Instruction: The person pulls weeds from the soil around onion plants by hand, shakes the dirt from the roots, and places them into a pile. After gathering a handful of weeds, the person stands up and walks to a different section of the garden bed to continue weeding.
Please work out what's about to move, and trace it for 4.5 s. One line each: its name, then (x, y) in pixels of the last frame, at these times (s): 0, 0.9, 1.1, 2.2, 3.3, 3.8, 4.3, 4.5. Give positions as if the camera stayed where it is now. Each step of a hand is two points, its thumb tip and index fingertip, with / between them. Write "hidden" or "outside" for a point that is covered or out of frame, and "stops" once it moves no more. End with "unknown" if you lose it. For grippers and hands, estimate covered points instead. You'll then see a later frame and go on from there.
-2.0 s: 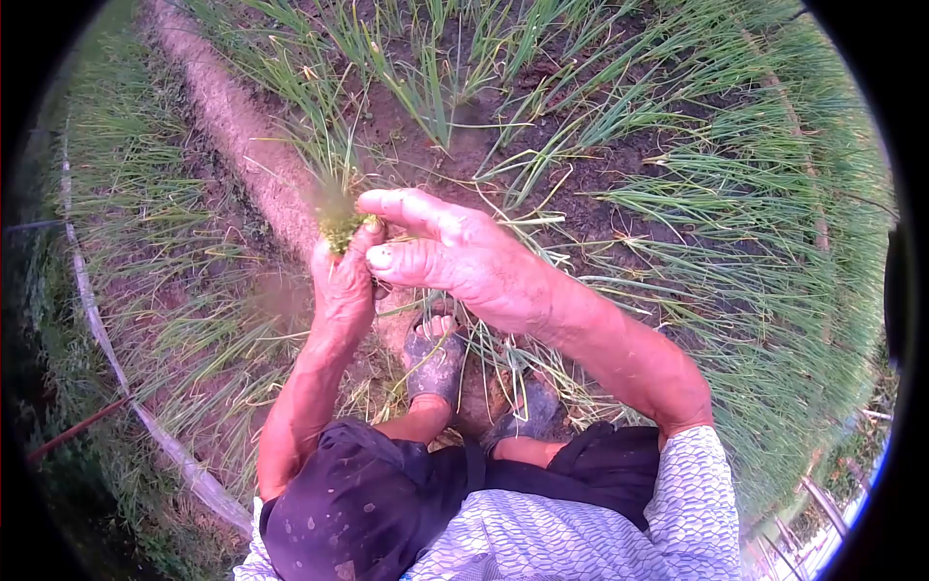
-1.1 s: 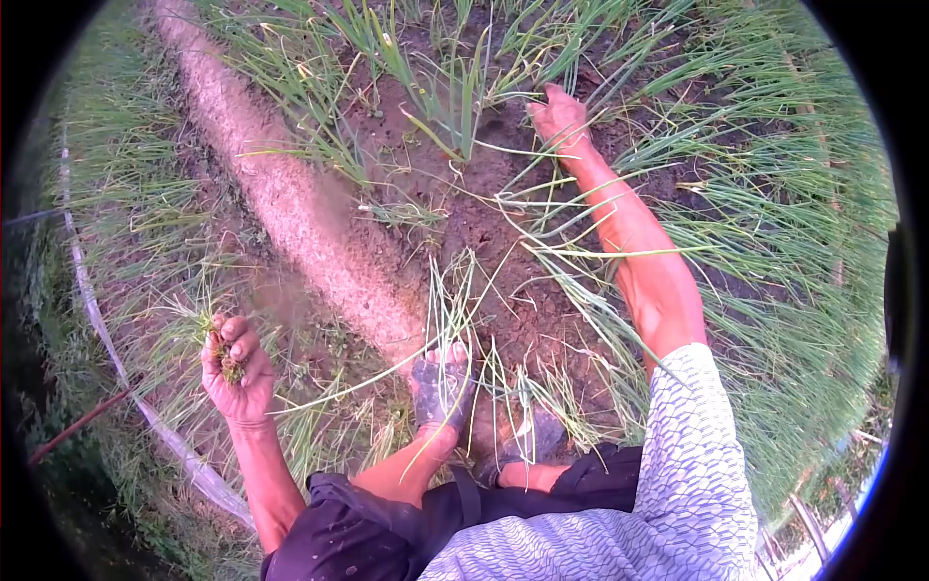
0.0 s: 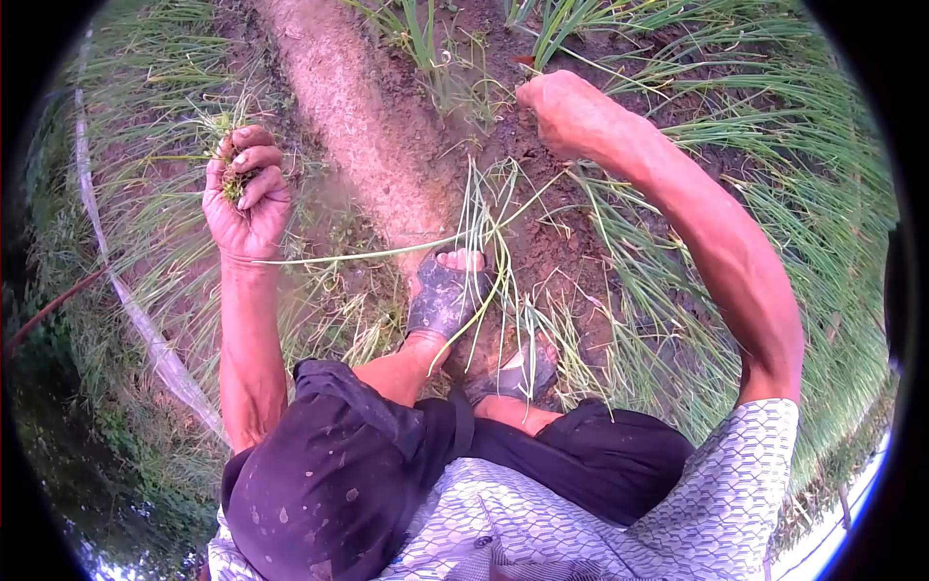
bunch of leafy weeds with muddy roots: (232, 164) (214, 205) (217, 206) (224, 207) (226, 212) (231, 232) (251, 229) (261, 226)
left hand: (217, 152)/(231, 140) (209, 199)/(224, 183) (211, 200)/(226, 184) (218, 202)/(236, 182) (222, 208)/(239, 193) (224, 228)/(242, 208) (241, 223)/(264, 202) (253, 216)/(275, 198)
right hand: (550, 117)/(546, 116) (487, 33)/(487, 28) (491, 48)/(491, 44) (420, 56)/(407, 51) (410, 32)/(398, 26) (489, 86)/(481, 85) (521, 146)/(520, 139) (503, 146)/(510, 137)

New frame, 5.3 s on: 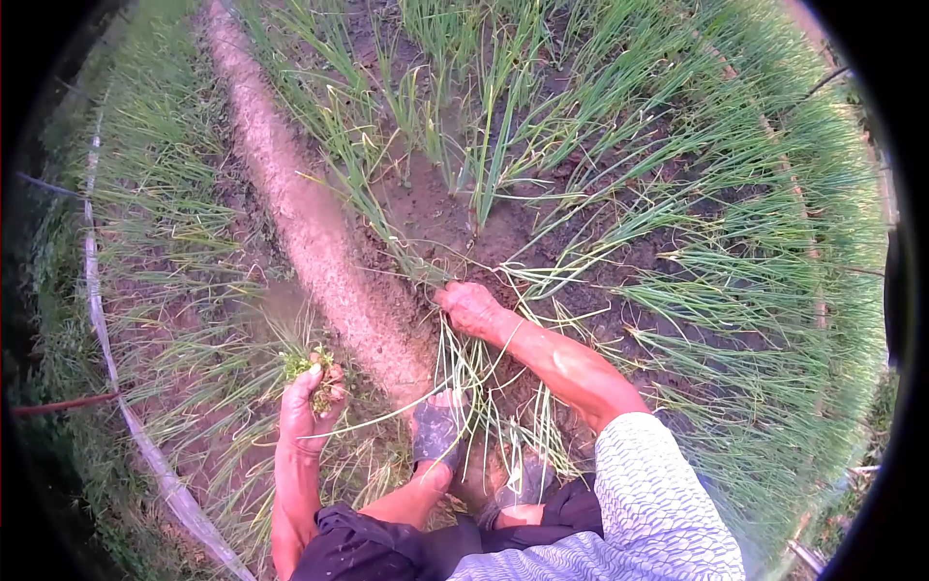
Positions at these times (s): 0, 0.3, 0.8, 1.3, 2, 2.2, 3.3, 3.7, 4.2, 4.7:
bunch of leafy weeds with muddy roots: (314, 376) (339, 346) (389, 318) (451, 285) outside hidden hidden hidden hidden hidden
left hand: (311, 365)/(319, 360) (358, 350)/(364, 338) (398, 323)/(428, 303) (467, 313)/(463, 306) unknown
right hand: (449, 305)/(447, 300) (406, 318)/(405, 310) (399, 351)/(383, 294) (540, 302)/(532, 277) outside outside unknown

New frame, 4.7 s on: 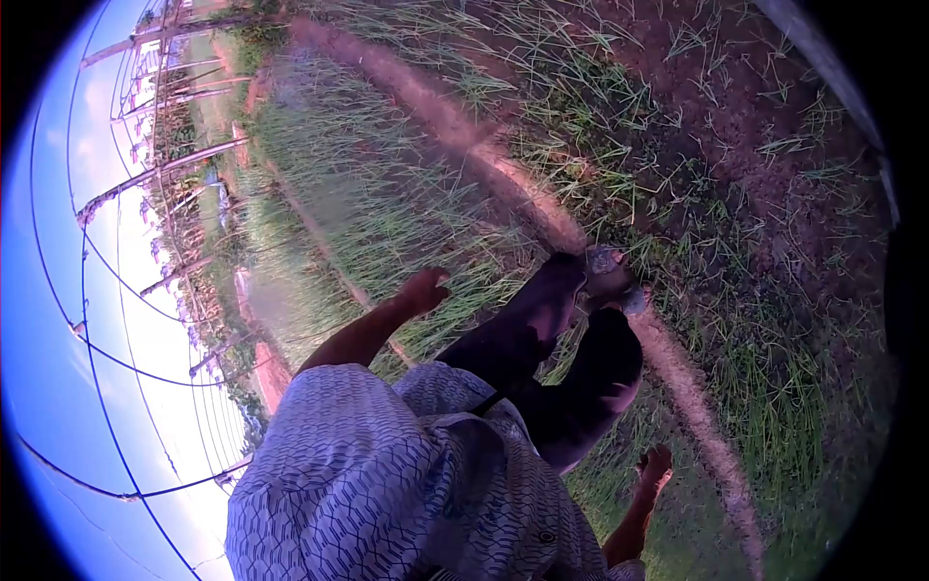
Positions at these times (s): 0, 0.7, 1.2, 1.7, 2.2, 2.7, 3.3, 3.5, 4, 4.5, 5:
left hand: (447, 294)/(444, 278) (589, 252)/(596, 233) (659, 221)/(670, 206) (688, 187)/(700, 177) (682, 170)/(686, 151) (682, 190)/(692, 177) (672, 205)/(682, 192) (676, 205)/(684, 190) (677, 211)/(684, 193) stops
right hand: (654, 450)/(657, 442) (686, 420)/(687, 415) (654, 398)/(649, 398) (643, 367)/(639, 367) (636, 350)/(631, 350) (686, 349)/(689, 350) (691, 350)/(691, 352) (698, 359)/(701, 359) (676, 334)/(682, 334) (684, 327)/(686, 327) (693, 312)/(696, 314)

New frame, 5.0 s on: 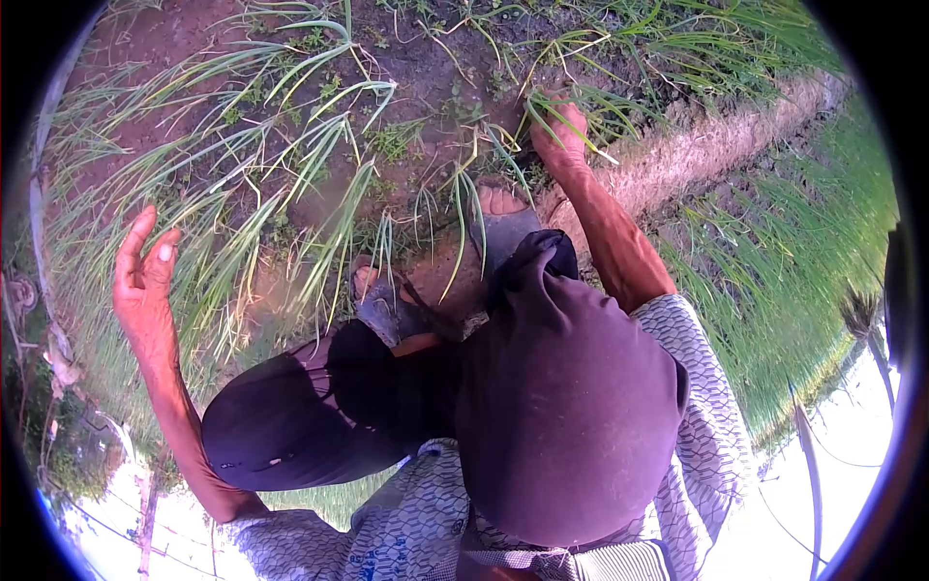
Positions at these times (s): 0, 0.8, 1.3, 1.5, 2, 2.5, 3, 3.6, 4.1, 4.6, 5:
bunch of long grassy weeds: hidden hidden hidden hidden (522, 164) (482, 155) (529, 151) (491, 108) (473, 116) (439, 130) (434, 130)
left hand: (161, 242)/(148, 215) (174, 253)/(162, 225) (178, 252)/(166, 222) (181, 248)/(169, 219) (185, 253)/(174, 223) (200, 273)/(188, 241) (189, 259)/(177, 228) (183, 246)/(173, 215) stops
right hand: (533, 108)/(539, 101) (556, 160)/(543, 142) (548, 153)/(548, 135) (538, 151)/(532, 132) (541, 166)/(533, 156) (494, 170)/(472, 157) (535, 156)/(531, 138) (498, 102)/(498, 73) (483, 116)/(467, 92) (454, 121)/(440, 103) (446, 116)/(424, 102)

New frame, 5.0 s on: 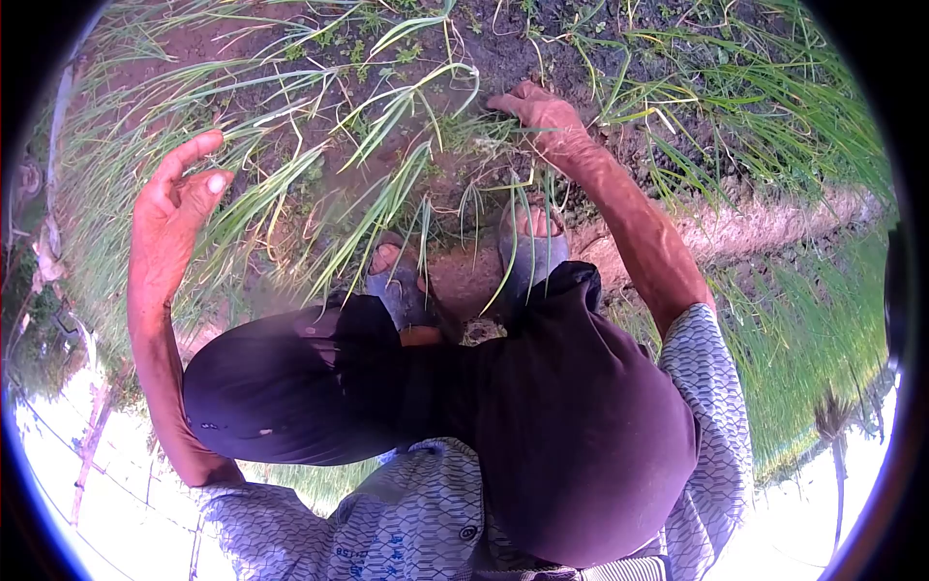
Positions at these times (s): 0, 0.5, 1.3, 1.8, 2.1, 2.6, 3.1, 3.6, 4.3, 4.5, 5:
bunch of long grassy weeds: (504, 132) (493, 112) (467, 103) (474, 86) (441, 154) (438, 106) (458, 143) (449, 153) (435, 133) (421, 140) (413, 109)
left hand: (221, 176)/(215, 142) (217, 180)/(212, 145) (210, 187)/(208, 151) (209, 191)/(205, 156) (213, 186)/(211, 154) (210, 192)/(205, 158) (210, 196)/(206, 163) (212, 206)/(207, 172) stops
right hand: (519, 122)/(503, 101) (506, 122)/(498, 109) (467, 114)/(468, 98) (462, 110)/(464, 89) (468, 148)/(454, 136) (461, 111)/(454, 93) (481, 136)/(466, 125) (470, 142)/(467, 122) (451, 127)/(436, 113) (440, 120)/(417, 109) (433, 109)/(429, 86)

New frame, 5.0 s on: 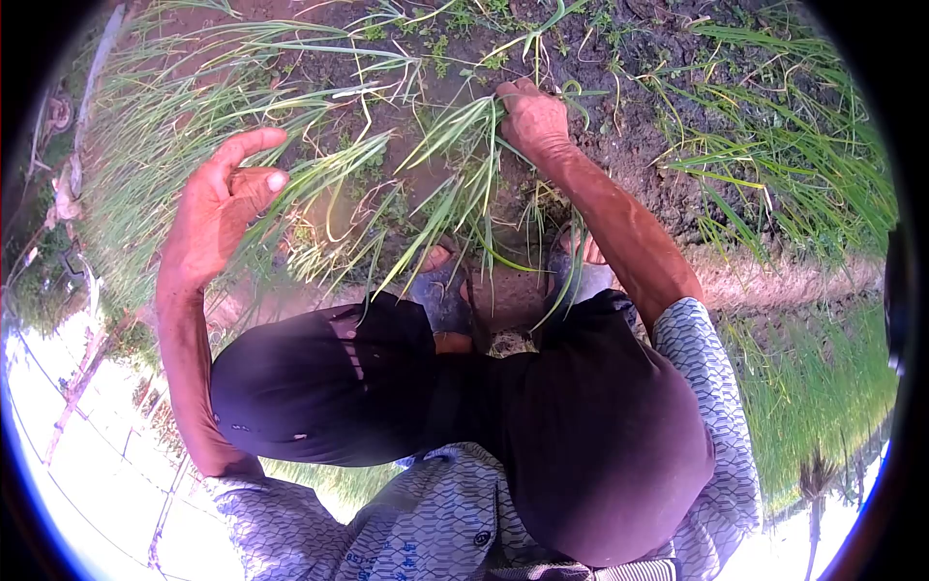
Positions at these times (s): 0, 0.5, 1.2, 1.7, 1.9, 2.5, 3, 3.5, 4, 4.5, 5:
bunch of long grassy weeds: (486, 116) (486, 95) (473, 100) (481, 69) (477, 73) (489, 55) (475, 48) (478, 31) (473, 17) (457, 37) (452, 81)
right hand: (506, 120)/(506, 96) (508, 78)/(494, 55) (504, 84)/(491, 67) (496, 69)/(491, 49) (488, 67)/(480, 50) (505, 65)/(507, 46) (504, 49)/(506, 32) (505, 44)/(506, 30) (495, 31)/(491, 12) (486, 41)/(479, 17) (482, 82)/(473, 64)

